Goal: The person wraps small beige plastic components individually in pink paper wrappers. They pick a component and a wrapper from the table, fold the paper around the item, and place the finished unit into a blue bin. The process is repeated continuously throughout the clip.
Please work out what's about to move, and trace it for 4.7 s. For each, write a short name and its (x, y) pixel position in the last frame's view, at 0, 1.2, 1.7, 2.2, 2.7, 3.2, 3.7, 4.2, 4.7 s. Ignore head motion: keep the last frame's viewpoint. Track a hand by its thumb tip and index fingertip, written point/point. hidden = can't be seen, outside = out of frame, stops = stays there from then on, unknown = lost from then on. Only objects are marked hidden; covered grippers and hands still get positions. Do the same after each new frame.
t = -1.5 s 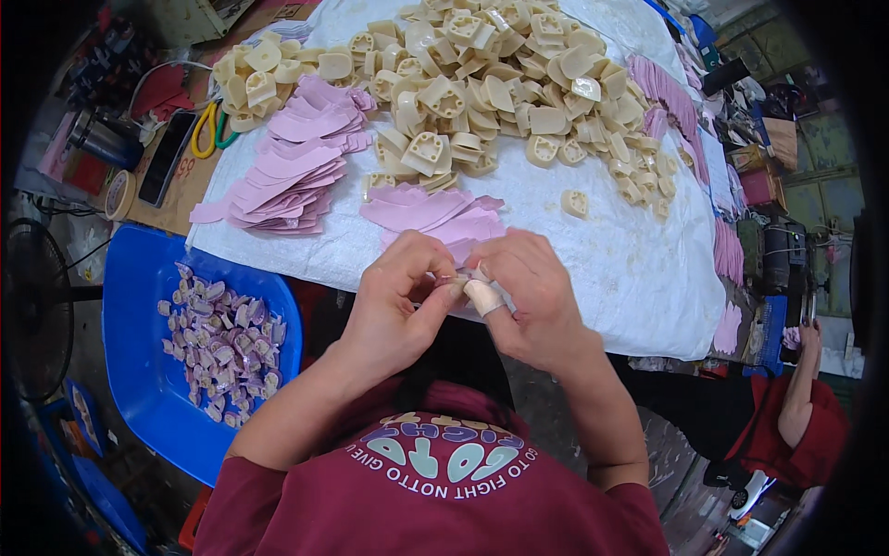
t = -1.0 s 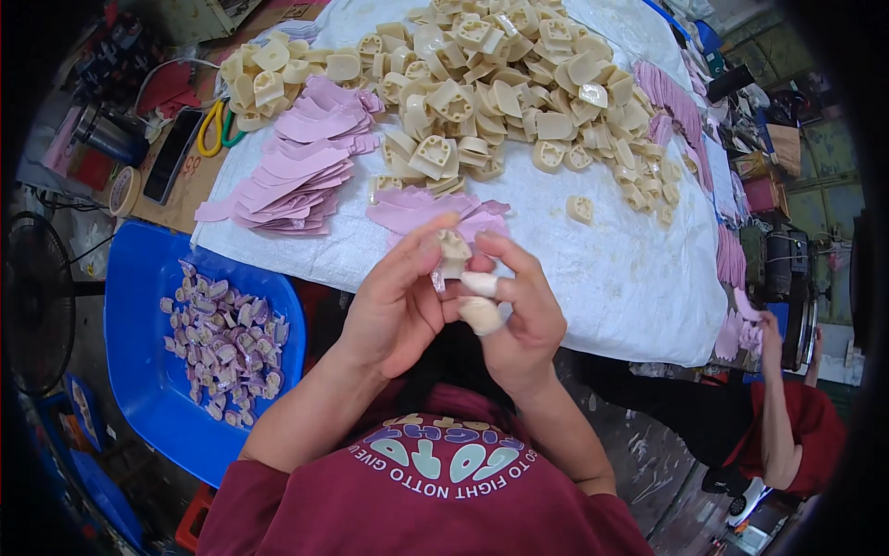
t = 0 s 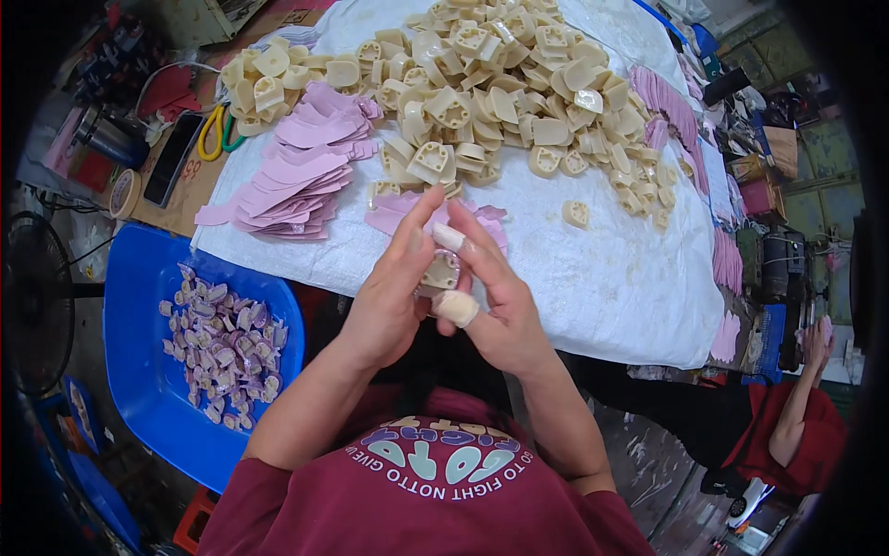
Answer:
beige plastic component: (440, 271) (458, 285) (463, 290) (466, 246) (472, 261) (394, 311) hidden hidden hidden
pink glitter wrapper: (429, 279) (455, 296) (461, 299) (467, 249) (467, 256) (396, 298) hidden hidden hidden
pink glitter wrapper: hidden hidden hidden hidden hidden (448, 262) (448, 262) (431, 259) (537, 228)
left hand: (426, 229)/(437, 195) (439, 306)/(480, 231) (456, 302)/(464, 257) (484, 261)/(453, 234) (476, 284)/(465, 253) (373, 265)/(408, 283) (279, 293)/(254, 263) (414, 329)/(420, 310) (437, 297)/(441, 269)
right hand: (449, 287)/(447, 237) (481, 276)/(471, 263) (502, 269)/(486, 252) (499, 223)/(476, 211) (491, 260)/(483, 231) (394, 320)/(387, 331) (453, 273)/(456, 262) (449, 271)/(455, 262) (553, 235)/(546, 235)

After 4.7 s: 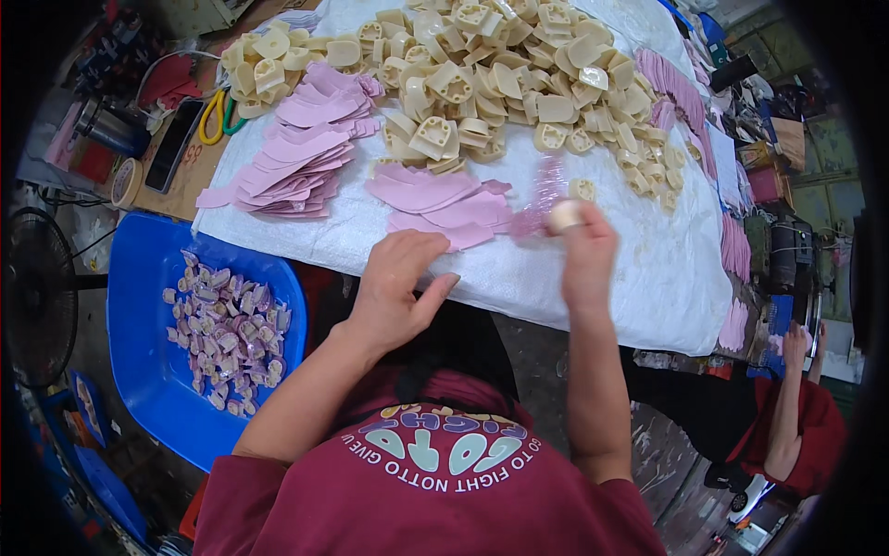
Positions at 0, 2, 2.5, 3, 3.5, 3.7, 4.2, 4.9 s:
beige plastic component: (582, 190) (466, 245) (459, 267) (459, 277) (460, 267) (469, 267) (456, 298) (456, 253)
pink glitter wrapper: (542, 202) (408, 218) (441, 253) (427, 286) (428, 285) (432, 263) (465, 275) (452, 259)
left hand: (440, 276)/(444, 246) (423, 222)/(449, 210) (434, 254)/(448, 251) (435, 266)/(457, 254) (442, 262)/(443, 257) (454, 284)/(450, 270) (438, 318)/(448, 308) (449, 269)/(454, 259)
right hand: (558, 213)/(552, 212) (489, 267)/(498, 251) (489, 283)/(495, 268) (470, 289)/(487, 280) (458, 282)/(471, 273) (471, 282)/(484, 265) (510, 291)/(494, 276) (503, 276)/(483, 250)

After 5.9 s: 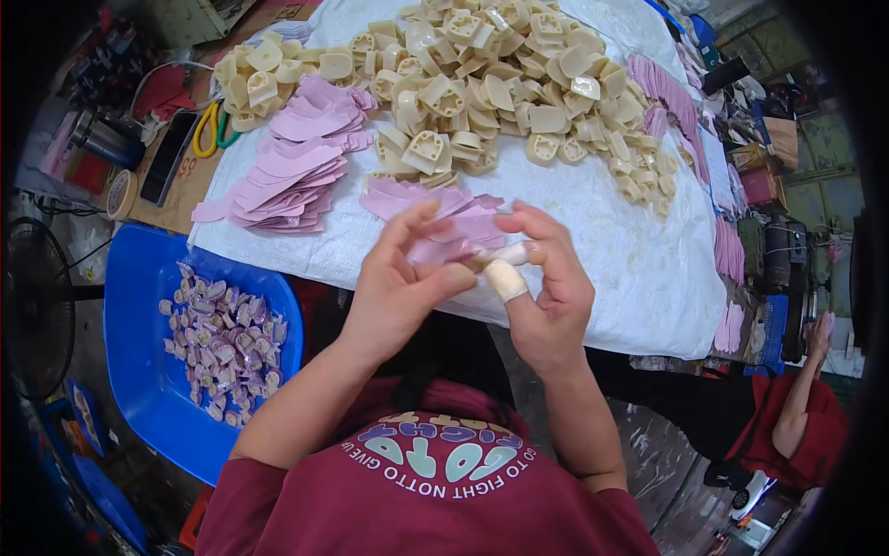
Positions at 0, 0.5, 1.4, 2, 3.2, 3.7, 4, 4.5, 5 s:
beige plastic component: (476, 261) (438, 274) (437, 262) (467, 285) (462, 270) (458, 256) (437, 233) hidden hidden
pink glitter wrapper: (447, 252) (427, 270) (439, 276) (448, 282) (462, 264) (466, 243) (440, 223) hidden hidden
left hand: (457, 260)/(456, 222) (408, 232)/(447, 203) (432, 236)/(431, 188) (447, 292)/(427, 194) (482, 283)/(455, 250) (462, 274)/(445, 240) (416, 236)/(414, 180) (416, 226)/(445, 244) (209, 323)/(186, 311)
right hand: (494, 268)/(506, 257) (455, 275)/(440, 223) (434, 289)/(436, 232) (456, 312)/(450, 229) (500, 248)/(480, 224) (476, 262)/(468, 233) (471, 254)/(462, 242) (429, 258)/(408, 280) (477, 239)/(480, 225)

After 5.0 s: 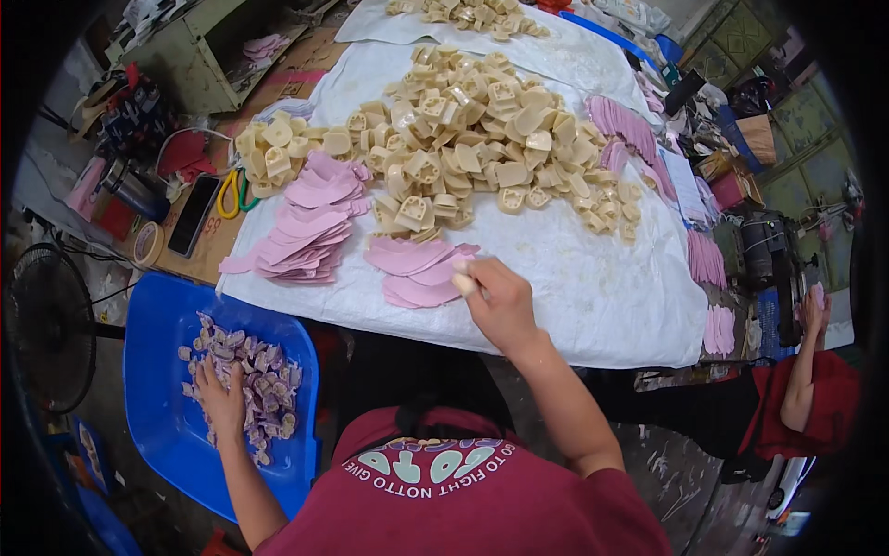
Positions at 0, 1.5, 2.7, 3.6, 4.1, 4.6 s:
beige plastic component: hidden hidden hidden (474, 293) (446, 301) (453, 301)
pink glitter wrapper: (433, 289) (392, 265) (531, 179) (471, 235) (407, 264) (409, 276)
handful of beige plastic components: hidden (526, 113) (557, 199) (560, 260) stops
left hand: (232, 366)/(209, 354) (384, 275)/(393, 261) (522, 185)/(527, 178) (456, 228)/(476, 218) (389, 254)/(411, 237) (410, 270)/(441, 248)
right hand: (460, 280)/(461, 269) (505, 133)/(510, 114) (516, 238)/(516, 220) (473, 308)/(488, 280) (458, 306)/(471, 285) (468, 310)/(480, 293)

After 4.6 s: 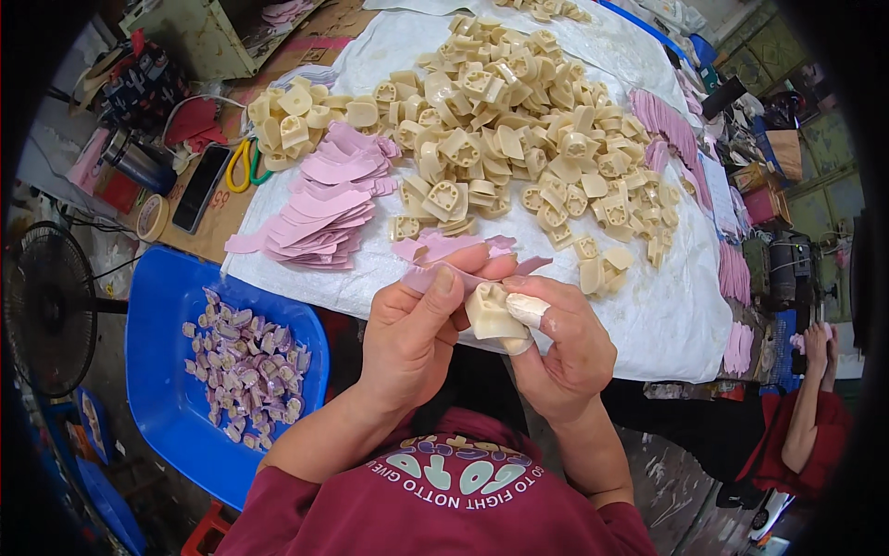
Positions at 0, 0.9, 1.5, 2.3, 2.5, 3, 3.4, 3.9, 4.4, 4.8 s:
beige plastic component: (493, 311) (509, 291) (484, 290) (498, 297) (493, 292) (473, 305) (490, 336) (480, 296) (491, 306) (476, 299)
pink glitter wrapper: (444, 278) (484, 274) (478, 277) (475, 320) (462, 298) (492, 297) (519, 320) (494, 304) (489, 294) (481, 288)
left hand: (448, 273)/(484, 247) (467, 277)/(488, 252) (471, 286)/(477, 284) (466, 295)/(484, 285) (477, 290)/(483, 282) (461, 329)/(457, 311) (474, 350)/(478, 341) (469, 317)/(471, 307) (485, 309)/(479, 298) (477, 300)/(471, 294)
right hand: (508, 321)/(527, 307) (529, 314)/(541, 301) (500, 306)/(505, 291) (492, 312)/(504, 306) (485, 308)/(500, 305) (495, 327)/(519, 270) (544, 333)/(532, 308) (517, 322)/(505, 298) (521, 314)/(505, 292) (498, 310)/(497, 295)

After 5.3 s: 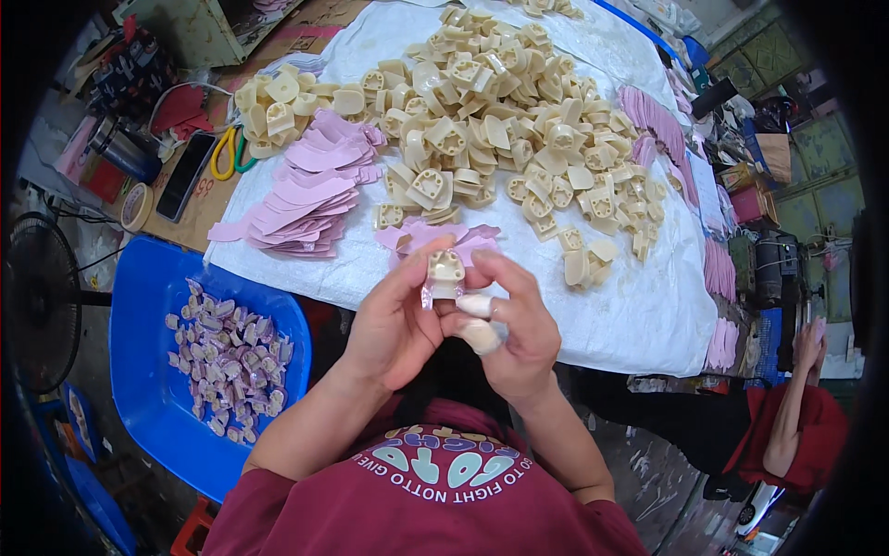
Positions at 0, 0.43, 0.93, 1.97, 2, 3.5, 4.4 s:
beige plastic component: (444, 274) (444, 297) (439, 297) (466, 298) (468, 293) (460, 297) (459, 284)
pink glitter wrapper: (428, 295) (453, 282) (443, 279) (448, 297) (450, 292) (454, 309) (451, 276)
left hand: (413, 257)/(453, 241) (423, 257)/(433, 217) (431, 253)/(433, 216) (445, 307)/(430, 216) (446, 307)/(429, 214) (461, 318)/(448, 281) (462, 306)/(445, 273)
right hand: (461, 323)/(469, 291) (463, 284)/(440, 253) (440, 302)/(437, 257) (466, 317)/(450, 257) (469, 316)/(448, 259) (492, 278)/(475, 269) (481, 285)/(470, 255)

